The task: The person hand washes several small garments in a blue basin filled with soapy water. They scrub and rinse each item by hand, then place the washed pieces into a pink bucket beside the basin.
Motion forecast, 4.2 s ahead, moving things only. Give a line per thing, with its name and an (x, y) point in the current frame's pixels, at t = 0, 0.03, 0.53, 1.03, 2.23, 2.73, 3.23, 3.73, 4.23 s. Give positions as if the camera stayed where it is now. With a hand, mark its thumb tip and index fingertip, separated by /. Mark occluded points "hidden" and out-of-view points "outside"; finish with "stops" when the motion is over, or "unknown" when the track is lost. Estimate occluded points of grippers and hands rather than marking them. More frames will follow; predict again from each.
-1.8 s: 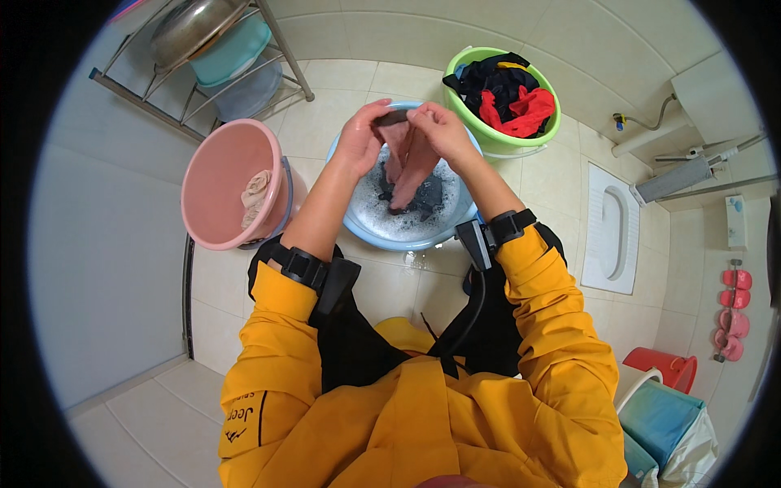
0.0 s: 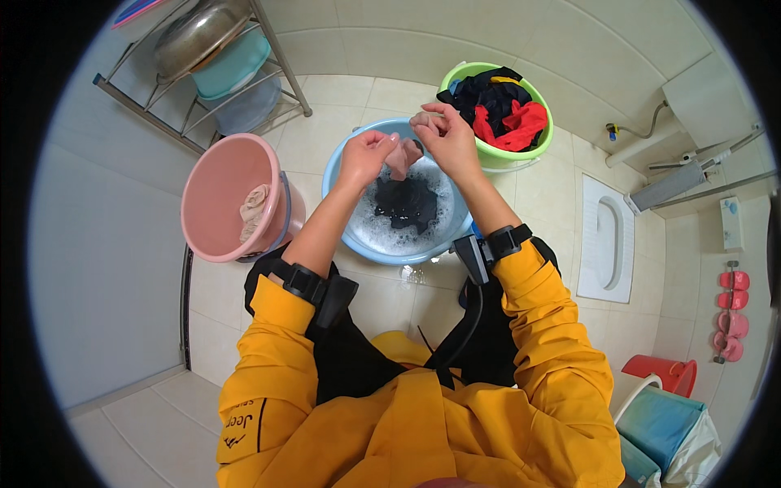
small pink garment with dark trim: (404, 151) (403, 152) (395, 172) (383, 164) (398, 168) (388, 196) (399, 177) (397, 166) (378, 175)
left hand: (397, 140)/(392, 145) (397, 138)/(392, 144) (382, 125)/(392, 138) (373, 118)/(386, 124) (379, 137)/(375, 146) (381, 157)/(389, 157) (384, 141)/(387, 143) (373, 132)/(387, 139) (384, 141)/(404, 144)
right hand: (419, 127)/(425, 110) (418, 128)/(423, 112) (401, 144)/(402, 116) (397, 154)/(388, 155) (414, 162)/(412, 161) (497, 182)/(510, 190) (499, 201)/(495, 207) (509, 157)/(505, 169) (373, 140)/(379, 129)

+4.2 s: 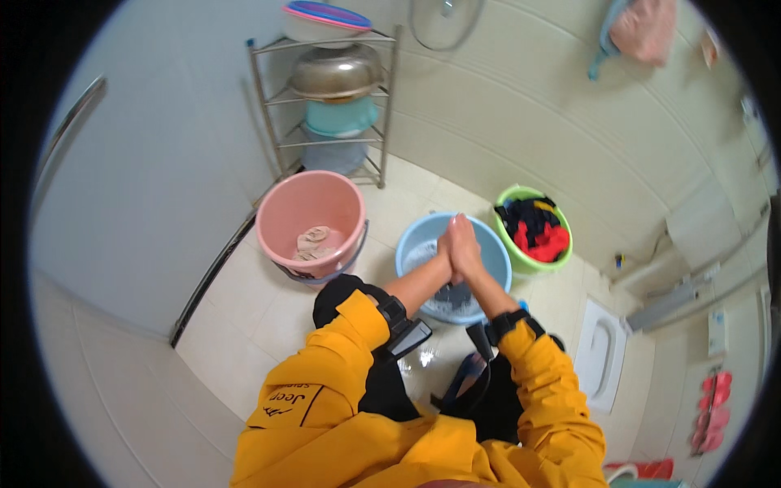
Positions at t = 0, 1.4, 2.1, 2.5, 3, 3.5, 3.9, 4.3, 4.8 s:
small pink garment with dark trim: (449, 248) (461, 253) (457, 250) (465, 246) (471, 229) (468, 249) (465, 242) (476, 240) (468, 218)
left hand: (462, 224)/(474, 232) (461, 226)/(466, 232) (462, 226)/(468, 233) (468, 222)/(477, 229) (451, 205)/(457, 214) (469, 226)/(475, 233) (469, 213)/(481, 230) (473, 228)/(471, 226) (450, 198)/(454, 197)
right hand: (458, 221)/(458, 216) (462, 217)/(464, 231) (459, 214)/(459, 227) (470, 214)/(470, 227) (488, 224)/(489, 220) (476, 207)/(473, 223) (486, 208)/(481, 224) (494, 209)/(482, 220) (499, 224)/(494, 218)

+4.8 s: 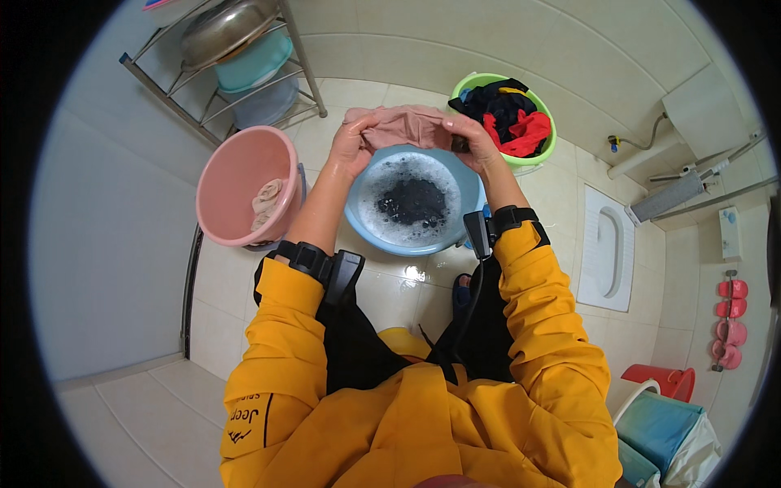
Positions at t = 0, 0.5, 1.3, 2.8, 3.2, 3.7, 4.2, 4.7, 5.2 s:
small pink garment with dark trim: (406, 127) (417, 166) (406, 164) (417, 118) (417, 130) (416, 144) (414, 133) (415, 142) (415, 151)
left hand: (375, 111)/(383, 107) (414, 131)/(418, 133) (397, 133)/(412, 135) (392, 110)/(396, 107) (404, 118)/(406, 129) (417, 123)/(421, 133) (393, 115)/(397, 129) (392, 122)/(414, 125) (408, 121)/(418, 133)
right hand: (449, 125)/(441, 118) (408, 116)/(411, 126) (402, 124)/(405, 133) (447, 124)/(440, 109) (380, 134)/(392, 140) (418, 108)/(421, 116) (426, 127)/(421, 122) (388, 132)/(394, 139) (419, 109)/(425, 122)

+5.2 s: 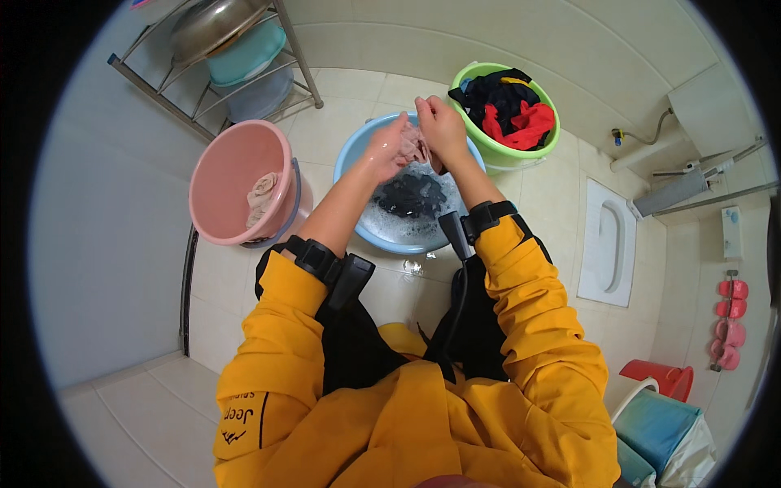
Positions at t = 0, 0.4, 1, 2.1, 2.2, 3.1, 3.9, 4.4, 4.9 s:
small pink garment with dark trim: (414, 145) (401, 144) (416, 142) (416, 186) (409, 205) (410, 153) (409, 183) (414, 147) (405, 168)
left hand: (406, 113)/(416, 126) (405, 126)/(414, 126) (393, 110)/(402, 117) (409, 122)/(422, 132) (402, 119)/(415, 127) (401, 107)/(409, 123) (402, 113)/(415, 127) (382, 109)/(387, 111) (387, 131)/(384, 104)
right hand: (417, 101)/(423, 114) (409, 120)/(415, 123) (416, 110)/(420, 113) (403, 107)/(410, 123) (389, 117)/(400, 125) (410, 105)/(412, 128) (396, 107)/(409, 122) (431, 101)/(431, 97) (394, 134)/(395, 135)

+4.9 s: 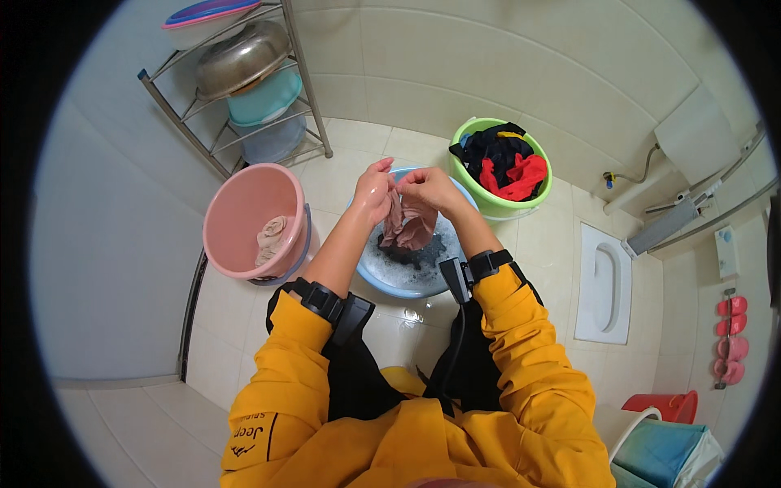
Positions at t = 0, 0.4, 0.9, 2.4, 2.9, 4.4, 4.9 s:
small pink garment with dark trim: (409, 218) (421, 198) (418, 199) (419, 200) (416, 210) (416, 206) (417, 190)
left hand: (393, 184)/(391, 158) (399, 179)/(394, 164) (400, 174)/(405, 165) (398, 160)/(409, 167) (414, 162)/(425, 165) (412, 170)/(421, 181) (390, 157)/(402, 167)
right hand: (400, 187)/(401, 188) (423, 168)/(421, 173) (417, 160)/(417, 169) (446, 154)/(444, 151) (424, 165)/(422, 158) (408, 161)/(415, 173) (436, 163)/(440, 182)

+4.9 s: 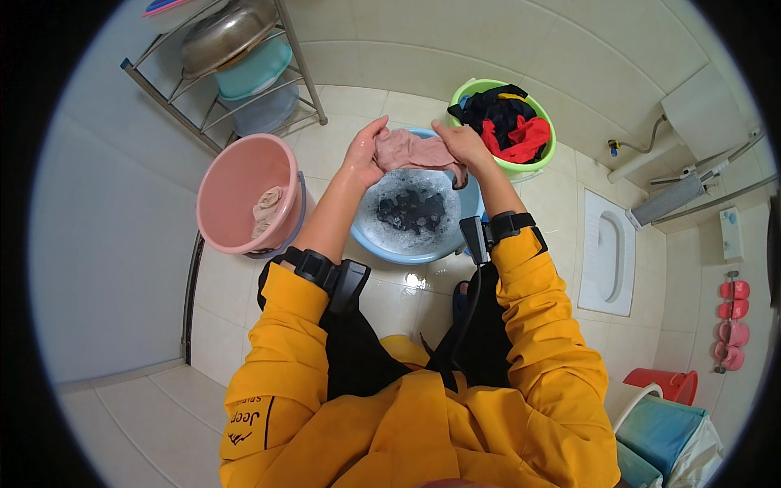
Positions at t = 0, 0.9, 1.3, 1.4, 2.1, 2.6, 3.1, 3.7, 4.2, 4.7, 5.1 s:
small pink garment with dark trim: (415, 151) (408, 149) (417, 133) (427, 135) (416, 169) (395, 149) (400, 156) (425, 139) (421, 171) (422, 149) hidden
left hand: (384, 118)/(397, 128) (395, 125)/(407, 122) (391, 128)/(397, 129) (400, 130)/(408, 132) (411, 139)/(421, 149) (382, 116)/(395, 129) (380, 108)/(387, 122) (397, 141)/(398, 128) (406, 141)/(422, 152) (404, 123)/(418, 129) (395, 133)/(409, 137)
right hand: (434, 123)/(439, 143) (424, 173)/(410, 164) (451, 121)/(445, 118) (455, 113)/(454, 106) (407, 125)/(414, 139) (424, 148)/(425, 153) (425, 137)/(423, 143) (445, 134)/(437, 116) (411, 129)/(413, 141) (447, 109)/(436, 122) (379, 150)/(391, 157)

